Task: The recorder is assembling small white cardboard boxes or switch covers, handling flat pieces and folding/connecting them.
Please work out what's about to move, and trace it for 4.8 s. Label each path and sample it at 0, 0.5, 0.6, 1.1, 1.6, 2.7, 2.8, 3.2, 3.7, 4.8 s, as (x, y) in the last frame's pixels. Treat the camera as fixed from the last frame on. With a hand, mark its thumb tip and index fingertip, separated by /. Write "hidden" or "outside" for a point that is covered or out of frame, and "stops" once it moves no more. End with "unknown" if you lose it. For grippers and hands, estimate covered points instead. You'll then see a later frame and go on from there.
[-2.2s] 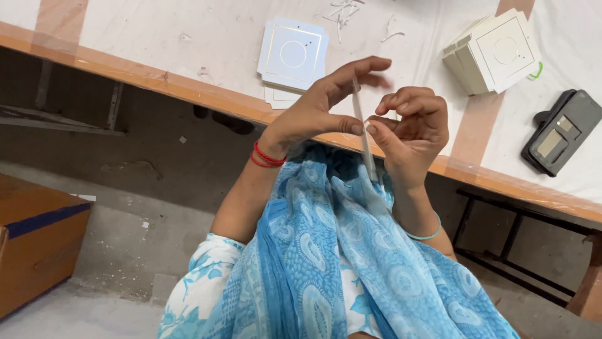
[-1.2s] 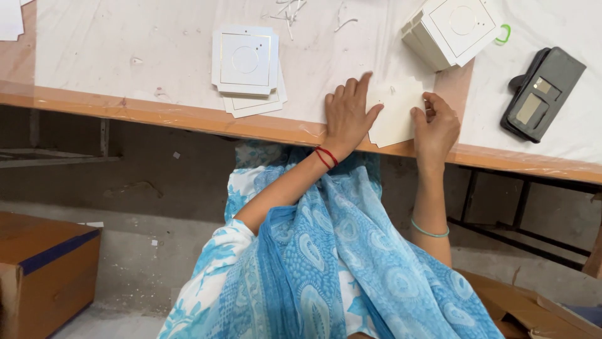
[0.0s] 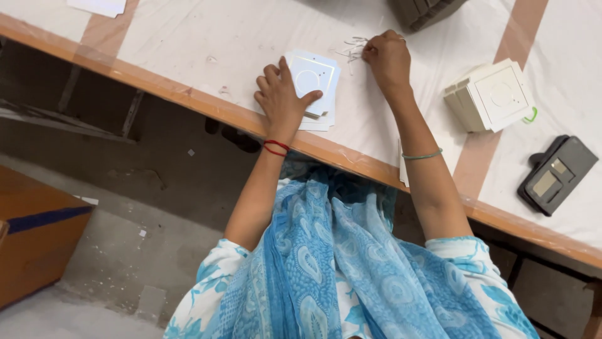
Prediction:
short white elastic string: (365, 49) (352, 93) (349, 100) (354, 108) (355, 114) (357, 113) (357, 113) (360, 114) (365, 126) (359, 130)
left hand: (321, 96)/(281, 60) (340, 93)/(336, 78) (345, 98)/(343, 92) (347, 103)/(350, 107) (353, 109)/(356, 109) (348, 107)/(355, 114) (349, 108)/(356, 114) (356, 112)/(358, 112) (360, 129)/(364, 122) (354, 129)/(357, 128)
right hand: (365, 56)/(366, 49) (357, 97)/(356, 98) (354, 108)/(352, 110) (354, 121)/(352, 116) (353, 121)/(357, 114) (362, 115)/(384, 112) (362, 115)/(385, 112) (361, 118)/(387, 111) (374, 121)/(386, 107) (361, 133)/(364, 126)

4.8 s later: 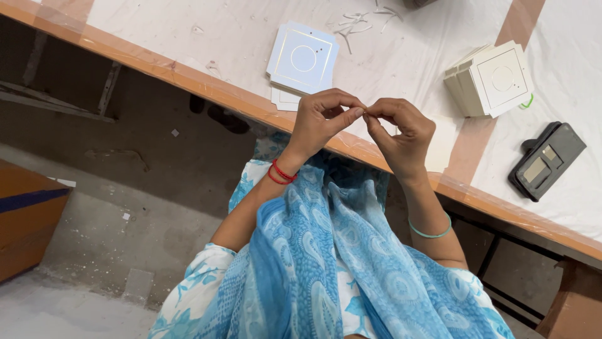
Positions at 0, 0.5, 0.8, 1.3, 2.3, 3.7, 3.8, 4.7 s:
white die-cut card with gold print: (303, 58) (303, 58) (303, 58) (304, 58) (372, 107) (357, 136) (356, 136) (359, 141)
short white elastic string: (365, 111) (364, 122) (365, 122) (373, 120) (373, 113) (373, 129) (373, 128) (372, 133)
left hand: (360, 110)/(362, 110) (358, 122)/(360, 119) (356, 113)/(356, 108) (298, 75)/(291, 14) (356, 122)/(365, 102) (364, 123)/(370, 115) (364, 124)/(369, 118) (365, 135)/(366, 122)
right hand: (368, 114)/(371, 107) (364, 124)/(370, 123) (368, 120)/(381, 115) (377, 119)/(386, 117) (372, 112)/(393, 114) (372, 126)/(400, 116) (372, 126)/(398, 115) (370, 133)/(397, 124)

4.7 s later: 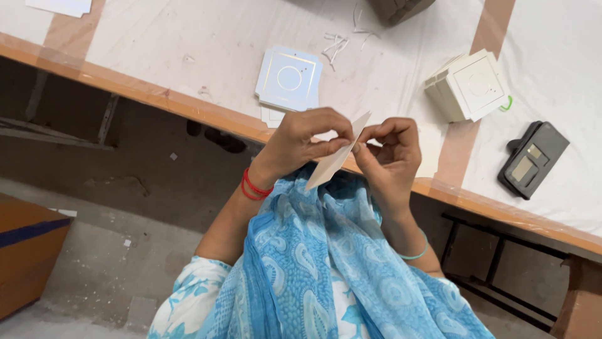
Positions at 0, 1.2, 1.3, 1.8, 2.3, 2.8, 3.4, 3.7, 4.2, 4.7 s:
white die-cut card with gold print: (339, 153) (336, 167) (336, 168) (339, 171) (338, 171) (347, 173) (363, 150) (377, 147) (423, 148) (420, 152)
short white elastic string: (356, 144) (353, 151) (353, 151) (352, 149) (357, 152) (361, 149) (362, 129) (380, 130) (428, 130) (428, 134)
left hand: (348, 147)/(349, 134) (348, 154)/(347, 146) (348, 153)/(347, 146) (349, 153)/(346, 147) (345, 157)/(344, 150) (352, 163)/(362, 123) (354, 125)/(351, 112) (357, 125)/(361, 114) (405, 153)/(413, 124) (403, 159)/(409, 125)
right hand: (354, 143)/(379, 134) (353, 153)/(361, 145) (353, 154)/(359, 148) (352, 152)/(356, 147) (355, 156)/(364, 148) (357, 157)/(370, 145) (409, 154)/(384, 135) (393, 147)/(394, 136) (439, 140)/(455, 130) (433, 147)/(441, 142)

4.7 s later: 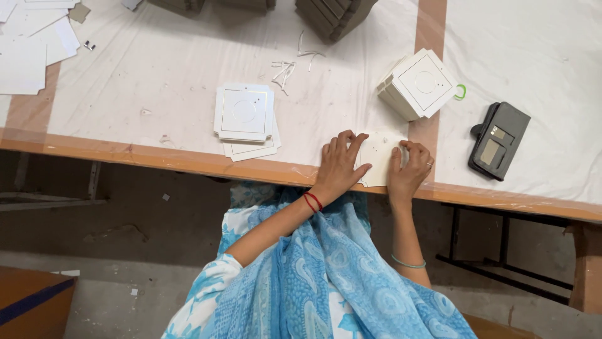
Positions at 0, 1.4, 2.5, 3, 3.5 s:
left hand: (369, 168)/(365, 135) (362, 166)/(364, 145) (363, 168)/(365, 148) (428, 271)/(446, 241) (464, 173)/(452, 165)

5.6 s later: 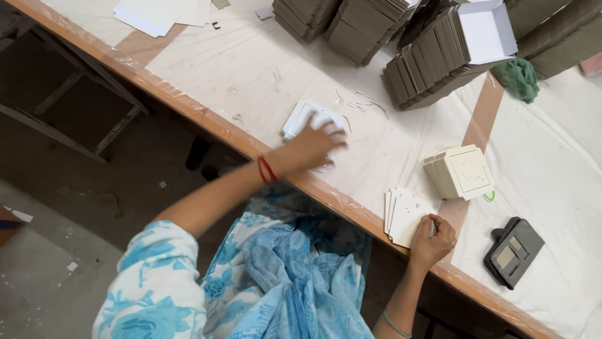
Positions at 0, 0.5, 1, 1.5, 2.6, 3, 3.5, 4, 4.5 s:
bunch of short white strings: (356, 106) (356, 106) (353, 108) (372, 123) (377, 126) stops
left hand: (329, 165)/(345, 144) (283, 75)/(254, 55) (374, 99)/(351, 77) (410, 135)/(395, 108) (385, 192)/(387, 179) (376, 184)/(383, 177) (378, 181)/(382, 178) (333, 174)/(338, 178) (343, 171)/(353, 171)
right hand: (427, 217)/(431, 217) (428, 217)/(431, 217) (427, 219)/(429, 219) (427, 217)/(430, 216) (429, 218)/(433, 217) (429, 217)/(433, 216) (444, 212)/(449, 211) (377, 129)/(378, 114) (374, 123)/(377, 120)

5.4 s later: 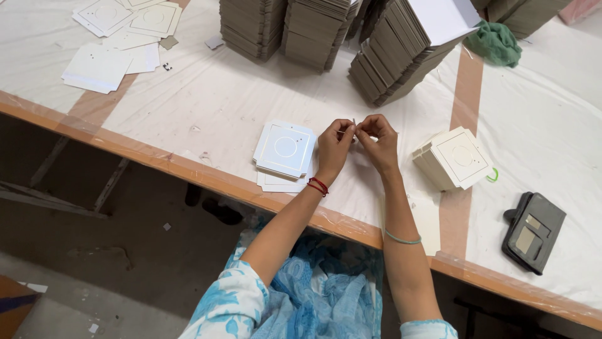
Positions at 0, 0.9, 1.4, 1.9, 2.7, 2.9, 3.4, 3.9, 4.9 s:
right hand: (357, 129)/(362, 125) (351, 156)/(357, 151) unknown

